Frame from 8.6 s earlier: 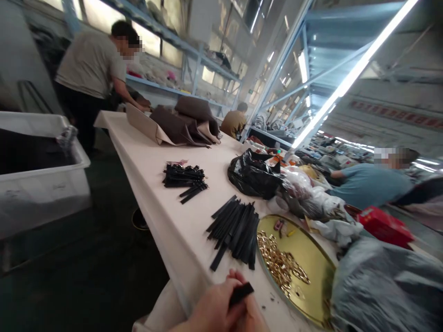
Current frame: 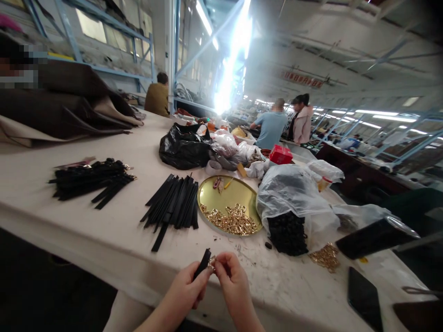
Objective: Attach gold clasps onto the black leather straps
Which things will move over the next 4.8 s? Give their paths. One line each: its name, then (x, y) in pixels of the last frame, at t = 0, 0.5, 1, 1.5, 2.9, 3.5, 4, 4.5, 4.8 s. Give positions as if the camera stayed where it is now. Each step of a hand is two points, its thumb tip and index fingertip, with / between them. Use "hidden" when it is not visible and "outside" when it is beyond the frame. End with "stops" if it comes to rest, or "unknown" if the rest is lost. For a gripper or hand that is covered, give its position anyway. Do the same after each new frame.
black leather strap: (201, 266) (204, 262) (208, 283) (213, 280) stops
gold clasp: (212, 263) (220, 265) (216, 277) (213, 284) (209, 283) (216, 289) (214, 283) stops
left hand: (213, 268)/(209, 277) (208, 266)/(208, 276) (212, 288)/(216, 297) (218, 285)/(212, 292) (212, 289)/(211, 301) (213, 293)/(212, 306) (216, 288)/(214, 301) (215, 294)/(212, 301) (216, 287)/(209, 298)
right hand: (216, 263)/(216, 265) (223, 266)/(223, 260) (219, 278)/(216, 272) (219, 279)/(218, 286) (215, 283)/(217, 290) (221, 281)/(219, 288) stops

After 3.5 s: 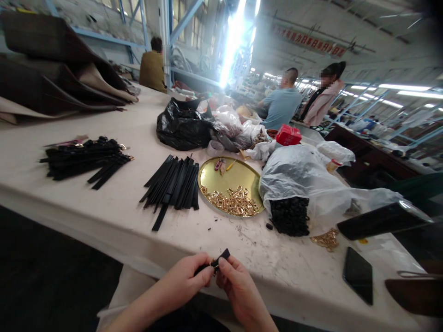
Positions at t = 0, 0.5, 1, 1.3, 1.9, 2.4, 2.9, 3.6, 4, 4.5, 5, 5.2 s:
black leather strap: (213, 264) (214, 261) (212, 263) (212, 261) (214, 258) (218, 261) (210, 249) (209, 255) (213, 260) (211, 263) (214, 260) (211, 265)
gold clasp: (215, 267) (214, 261) (211, 263) (211, 260) hidden hidden hidden hidden hidden hidden (212, 256) (214, 261)
small black keeper loop: (269, 226) (269, 226) (269, 226) (269, 226) (271, 225) (261, 227) (225, 247) (222, 255) (225, 256) (217, 262) hidden hidden
left hand: (212, 271)/(211, 283) (215, 266)/(213, 277) (214, 272)/(210, 278) (215, 265)/(208, 275) (218, 261)/(217, 265) (223, 264)/(220, 270) (213, 252)/(212, 259) (210, 257)/(210, 264) (212, 262)/(213, 271) (214, 265)/(216, 268) (210, 263)/(216, 246) (210, 264)/(214, 245)
right hand: (220, 260)/(218, 266) (220, 258)/(221, 266) (219, 259)/(219, 264) (219, 260)/(219, 267) (270, 235)/(268, 230) (261, 231)/(259, 226) (225, 253)/(223, 241) (224, 254)/(224, 256) (228, 254)/(226, 257) (220, 260)/(221, 258) (232, 251)/(218, 260) (218, 263)/(211, 257)

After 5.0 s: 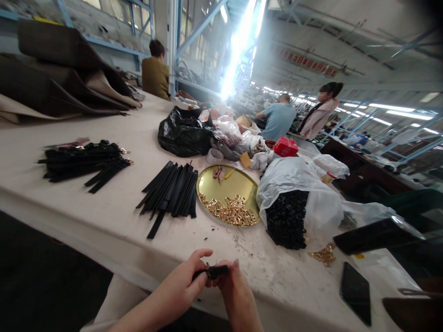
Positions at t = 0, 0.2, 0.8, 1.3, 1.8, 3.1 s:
black leather strap: (210, 272) (207, 278) (204, 286) (206, 283) (202, 291) (208, 284)
gold clasp: (208, 268) (210, 274) (217, 281) (220, 286) (223, 291) hidden
left hand: (206, 275)/(212, 257) (205, 277)/(211, 256) (209, 288)/(206, 287) (206, 296)/(209, 286) (197, 302)/(206, 282) (205, 293)/(210, 291)
right hand: (229, 263)/(214, 273) (214, 276)/(207, 269) (212, 291)/(218, 293) (210, 278)/(213, 271) (206, 289)/(208, 289) (222, 288)/(219, 287)

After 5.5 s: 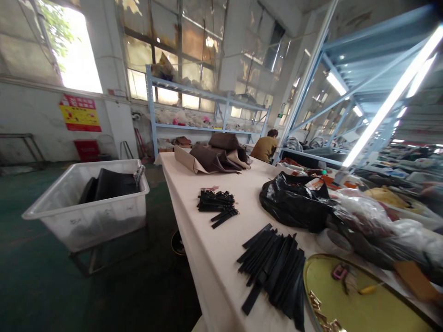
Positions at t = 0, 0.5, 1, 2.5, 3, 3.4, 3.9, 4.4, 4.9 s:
small bunch of black leather straps: hidden hidden hidden (307, 283) outside outside outside outside outside

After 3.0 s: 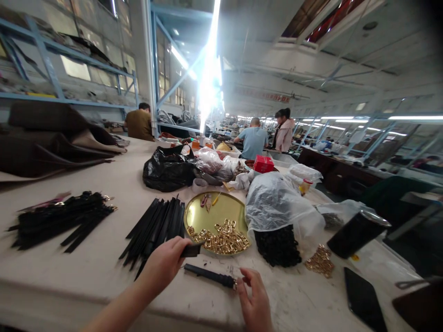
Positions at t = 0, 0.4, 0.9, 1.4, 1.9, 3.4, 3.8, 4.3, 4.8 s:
small bunch of black leather straps: (187, 251) (216, 308) (201, 322) (199, 326) (195, 319) (201, 314) (204, 314) (198, 312) (197, 309)
small black keeper loop: hidden hidden hidden hidden (273, 252) (229, 279) (226, 290) (219, 288) (218, 297)
left hand: (184, 249)/(193, 242) (209, 325)/(219, 308) (214, 303)/(220, 319) (214, 310)/(214, 318) (210, 287)/(210, 312) (215, 304)/(215, 305) (208, 315)/(208, 321) (206, 304)/(208, 308) (203, 311)/(202, 317)
right hand: (239, 281)/(239, 272) (224, 291)/(224, 294) (230, 285)/(225, 289) (232, 280)/(229, 280) (275, 254)/(272, 250) (229, 286)/(226, 281) (228, 286)/(227, 299) (220, 292)/(221, 286) (224, 293)/(219, 290)

